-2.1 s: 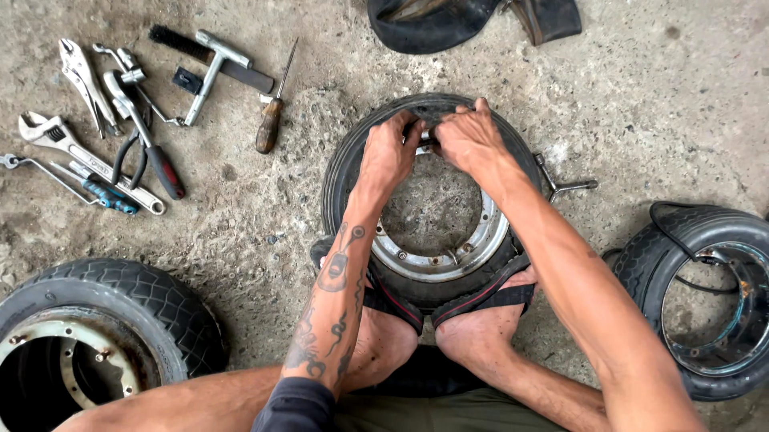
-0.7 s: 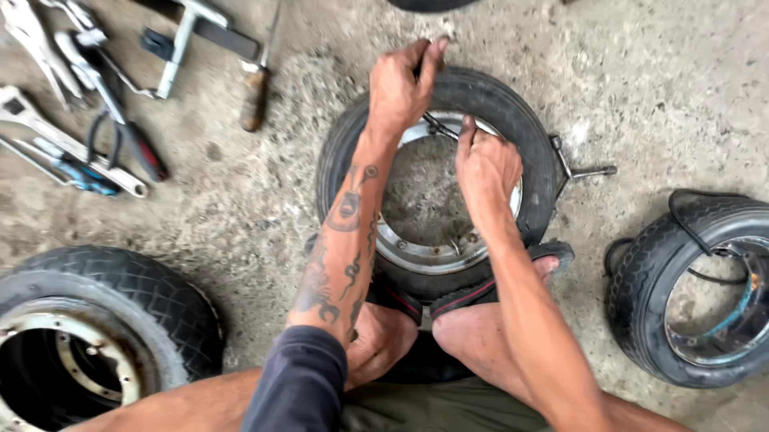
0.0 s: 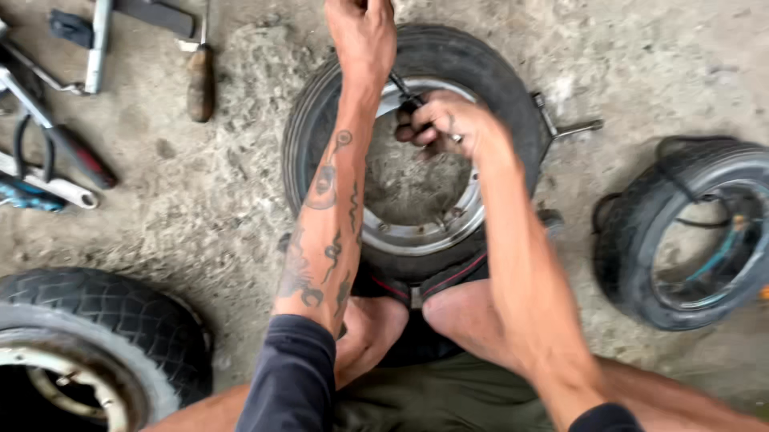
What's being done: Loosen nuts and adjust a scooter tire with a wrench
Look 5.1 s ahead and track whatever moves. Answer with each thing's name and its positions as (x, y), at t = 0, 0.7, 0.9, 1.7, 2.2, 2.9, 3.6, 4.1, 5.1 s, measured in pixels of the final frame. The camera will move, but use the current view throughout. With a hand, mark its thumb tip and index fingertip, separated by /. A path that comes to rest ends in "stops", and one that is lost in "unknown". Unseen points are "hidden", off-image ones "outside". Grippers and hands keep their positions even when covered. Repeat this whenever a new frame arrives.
Y-shaped three-way socket wrench: (408, 100) (351, 181) (334, 188) (324, 187) (325, 171) (366, 215) (395, 251) (386, 257) (390, 250)
left hand: outside/(388, 20) (326, 133)/(340, 161) (303, 159)/(322, 172) (288, 148)/(311, 160) (285, 127)/(285, 162) (351, 177)/(356, 195) (400, 216)/(390, 225) (373, 196)/(379, 205) (382, 205)/(392, 230)
right hand: (414, 135)/(411, 135) (360, 188)/(367, 174) (349, 193)/(352, 181) (341, 191)/(359, 173) (358, 198)/(358, 203) (365, 229)/(385, 219) (390, 260)/(393, 245) (372, 275)/(384, 260) (389, 258)/(401, 252)

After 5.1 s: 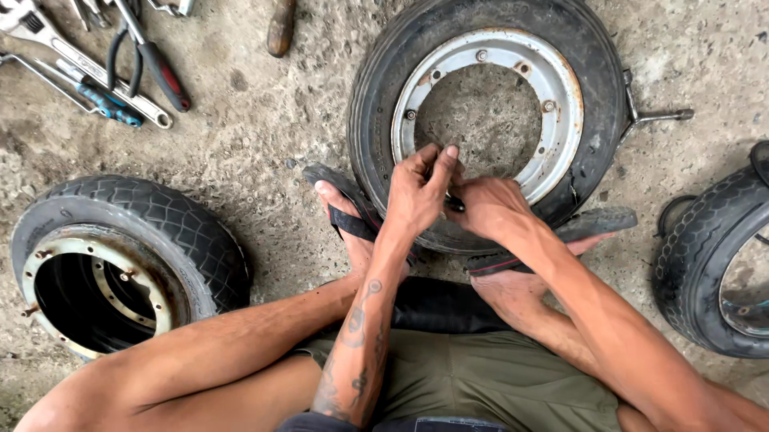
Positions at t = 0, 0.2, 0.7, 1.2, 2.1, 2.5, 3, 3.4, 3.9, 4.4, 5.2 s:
Y-shaped three-way socket wrench: (451, 200) (438, 196) (441, 203) (451, 209) (527, 199) (522, 191) (541, 202) (537, 206) (541, 208) (576, 113) (579, 104)
left hand: (457, 144)/(461, 174) (441, 123)/(450, 150) (431, 120)/(434, 154) (451, 135)/(468, 154) (544, 169)/(550, 182) (524, 174)/(535, 188) (526, 161)/(532, 186) (531, 173)/(536, 192) (538, 200)/(544, 212) (567, 108)/(570, 121) (579, 95)/(576, 106)
right hand: (445, 212)/(456, 209) (428, 209)/(446, 212) (444, 229)/(441, 236) (447, 219)/(456, 215) (541, 205)/(549, 206) (537, 215)/(539, 212) (534, 206)/(554, 197) (533, 213)/(549, 198) (540, 204)/(546, 200) (584, 115)/(580, 108) (586, 119)/(587, 118)

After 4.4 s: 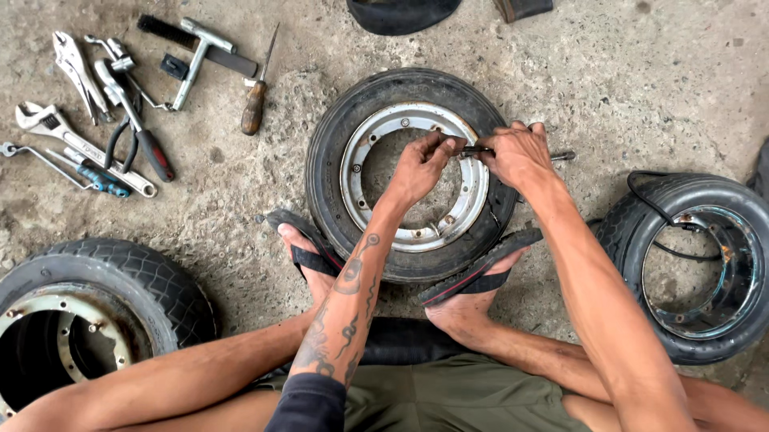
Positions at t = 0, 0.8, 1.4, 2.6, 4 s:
Y-shaped three-way socket wrench: (471, 150) (475, 146) (475, 148) (332, 175) (340, 164)
left hand: (453, 140)/(460, 151) (468, 137)/(470, 146) (472, 123)/(455, 153) (298, 161)/(323, 165) (315, 151)/(322, 181)
right hand: (484, 155)/(482, 152) (486, 158)/(489, 159) (474, 148)/(482, 148) (361, 171)/(361, 164) (354, 163)/(361, 158)

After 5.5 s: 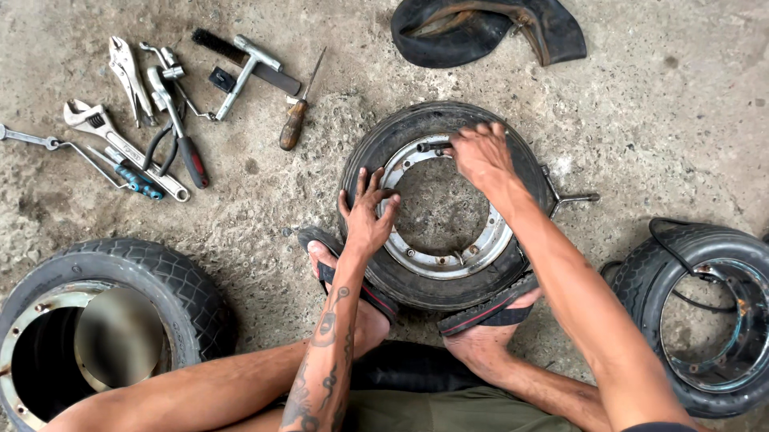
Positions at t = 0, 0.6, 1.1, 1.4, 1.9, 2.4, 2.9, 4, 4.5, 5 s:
black scooter tire on silver rim: (443, 205) (443, 205) (443, 205) (443, 205) (443, 205) (443, 205) (443, 205) (477, 158) (488, 199) (491, 196)
Y-shaped three-way socket wrench: (440, 146) (444, 139) (445, 137) (456, 130) (366, 203) (262, 218) (259, 244) stops
left hand: (400, 195)/(399, 194) (433, 106)/(424, 136) (436, 104)/(422, 132) (403, 158)/(397, 162) (378, 198)/(389, 191) (269, 219)/(258, 211) (280, 207)/(259, 205) (369, 165)/(332, 102) (405, 253)/(341, 160) (539, 247)/(486, 142)
right hand: (447, 156)/(454, 151) (445, 154)/(459, 151) (441, 149)/(462, 145) (459, 139)/(471, 138) (378, 240)/(375, 225) (476, 232)/(476, 228) (550, 214)/(543, 224) (624, 210)/(631, 160) (649, 211)/(623, 189) (488, 231)/(488, 222)

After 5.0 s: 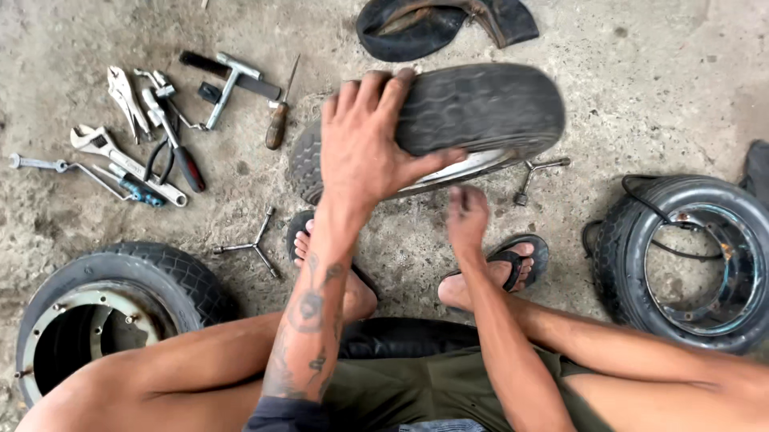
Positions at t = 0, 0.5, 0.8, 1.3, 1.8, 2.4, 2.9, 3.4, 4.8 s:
black scooter tire on silver rim: (428, 134) (424, 110) (431, 110) (425, 124) (431, 129) (431, 113) (441, 99) (431, 123) (446, 92)
left hand: (465, 163)/(408, 81) (476, 132)/(419, 52) (488, 129)/(435, 47) (483, 147)/(430, 68) (488, 158)/(447, 68) (490, 130)/(445, 50) (505, 109)/(455, 29) (518, 52)/(423, 15) (317, 62)/(322, 51)
right hand: (459, 197)/(458, 189) (417, 169)/(419, 152) (425, 175)/(425, 159) (437, 180)/(435, 163) (441, 175)/(438, 155) (417, 151)/(412, 129) (437, 141)/(432, 115) (428, 222)/(433, 199) (591, 97)/(571, 84)

